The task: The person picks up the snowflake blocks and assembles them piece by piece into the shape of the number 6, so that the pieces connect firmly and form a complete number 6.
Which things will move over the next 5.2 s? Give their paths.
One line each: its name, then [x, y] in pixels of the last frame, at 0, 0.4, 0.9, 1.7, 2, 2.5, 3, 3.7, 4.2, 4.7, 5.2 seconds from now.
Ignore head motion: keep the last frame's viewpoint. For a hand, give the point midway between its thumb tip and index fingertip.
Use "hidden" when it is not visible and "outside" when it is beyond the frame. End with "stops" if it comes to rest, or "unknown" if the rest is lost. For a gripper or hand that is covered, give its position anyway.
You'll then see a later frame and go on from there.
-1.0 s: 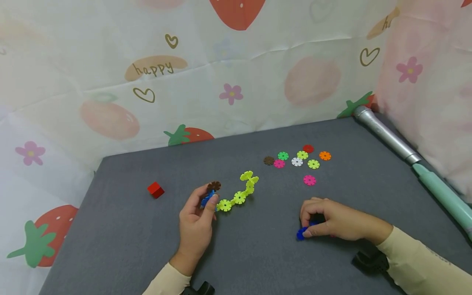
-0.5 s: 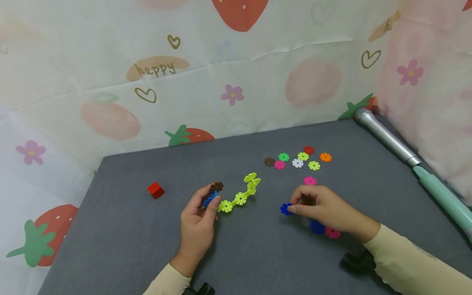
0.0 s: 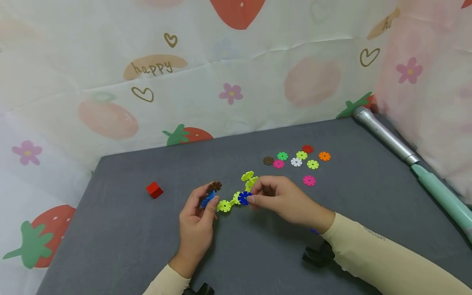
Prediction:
dark blue snowflake block: [245, 198] [234, 185] [230, 184] [229, 185] [231, 186] [230, 187] [215, 184] [217, 191] stops
dark blue snowflake block: [313, 231] [313, 231] [313, 231] [313, 231] [313, 231] [313, 231] [313, 231] [313, 231] [316, 226] [308, 220] [286, 208]
right hand: [247, 197] [237, 186] [232, 184] [233, 186] [234, 188] [233, 187] [259, 177] [300, 194] [307, 221] [302, 215] [284, 204]

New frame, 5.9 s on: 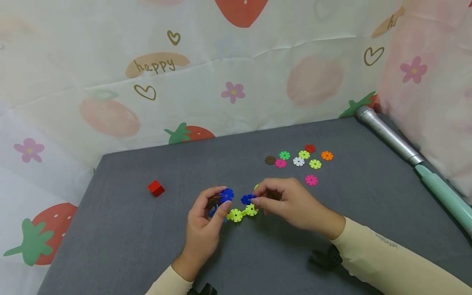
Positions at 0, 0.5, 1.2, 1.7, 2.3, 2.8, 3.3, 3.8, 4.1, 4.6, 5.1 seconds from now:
dark blue snowflake block: [227, 195] [229, 197] [232, 200] [222, 193] [218, 191] [215, 193] [212, 192] [213, 194] [214, 194] [215, 194] [218, 196]
dark blue snowflake block: [248, 199] [242, 192] [240, 196] [233, 189] [227, 186] [223, 187] [219, 186] [220, 187] [221, 188] [223, 189] [225, 192]
pink snowflake block: [335, 231] [335, 231] [335, 231] [335, 231] [335, 231] [335, 231] [335, 231] [329, 218] [305, 216] [264, 203] [240, 190]
left hand: [226, 192] [228, 194] [230, 197] [223, 190] [219, 188] [218, 187] [216, 187] [218, 189] [220, 189] stops
right hand: [250, 199] [244, 193] [242, 196] [252, 182] [296, 180] [316, 202] [325, 223] [319, 213] [298, 210] [264, 200] [242, 190]

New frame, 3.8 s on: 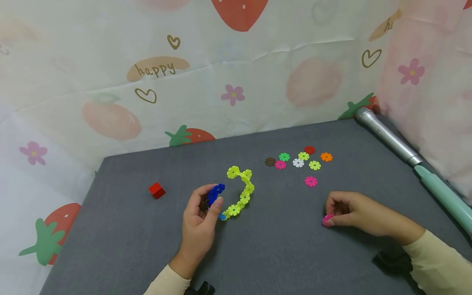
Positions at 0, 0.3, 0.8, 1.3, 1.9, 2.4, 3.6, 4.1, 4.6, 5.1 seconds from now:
chain of linked snowflake blocks: [240, 206] [240, 206] [240, 205] [241, 207] [241, 209] [246, 211] [254, 222] [258, 227] [257, 230] [246, 240]
dark blue snowflake block: [213, 195] [214, 195] [215, 195] [218, 197] [222, 198] [219, 195] [225, 198] [227, 198] [227, 194] [222, 196]
dark blue snowflake block: [220, 188] [221, 190] [222, 190] [225, 193] [229, 195] [224, 192] [230, 193] [232, 193] hidden hidden
pink snowflake block: [328, 219] [304, 217] [264, 204] [239, 191] [236, 196] [233, 191] [237, 192] [239, 193] [238, 192] [232, 193]
left hand: [218, 190] [220, 191] [220, 191] [223, 191] [225, 191] [224, 192] [229, 195] [232, 199] [230, 196] [223, 190]
right hand: [318, 214] [298, 211] [264, 202] [242, 191] [239, 195] [247, 182] [245, 183] [245, 183] [243, 182] [258, 168]

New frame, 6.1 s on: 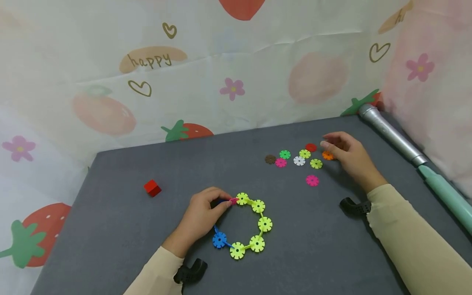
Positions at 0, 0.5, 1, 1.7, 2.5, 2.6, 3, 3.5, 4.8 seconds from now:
neon yellow snowflake block: [316, 164] [317, 163] [321, 164] [325, 162] [325, 162] [325, 161] [325, 161] [324, 157] [265, 188]
right hand: [314, 142] [306, 162] [310, 162] [312, 161] [312, 161] [312, 161] [311, 161] [311, 157] [261, 188]

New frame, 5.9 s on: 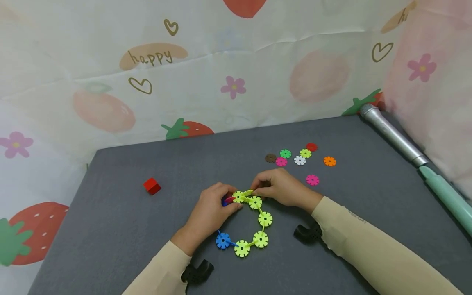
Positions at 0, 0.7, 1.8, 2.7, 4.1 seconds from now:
pink snowflake block: [229, 199] [230, 200] [236, 198] [240, 200] [230, 199]
left hand: [238, 196] [239, 198] [223, 209] [227, 210] [234, 194]
right hand: [249, 190] [245, 190] [236, 194] [239, 197] [295, 142]

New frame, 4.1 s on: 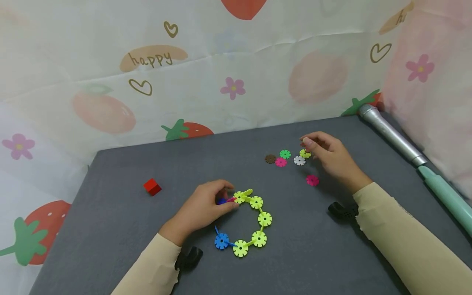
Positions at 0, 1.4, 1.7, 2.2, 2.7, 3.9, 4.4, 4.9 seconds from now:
chain of linked snowflake blocks: [250, 243] [251, 246] [252, 246] [251, 245] [251, 246] [261, 248] [262, 246] [262, 243]
dark blue snowflake block: [221, 202] hidden hidden hidden hidden [223, 220] stops
pink snowflake block: [230, 200] [228, 203] [228, 203] [229, 202] [229, 202] [228, 210] stops
orange snowflake block: hidden [307, 158] [284, 170] [262, 184] [255, 189] [251, 190] [248, 188] [243, 187]
left hand: [234, 195] [242, 197] [241, 198] [242, 198] [242, 197] [242, 192] [241, 188] [237, 187]
right hand: [295, 142] [300, 158] [282, 170] [262, 181] [255, 185] [251, 184] [250, 178] [284, 138]

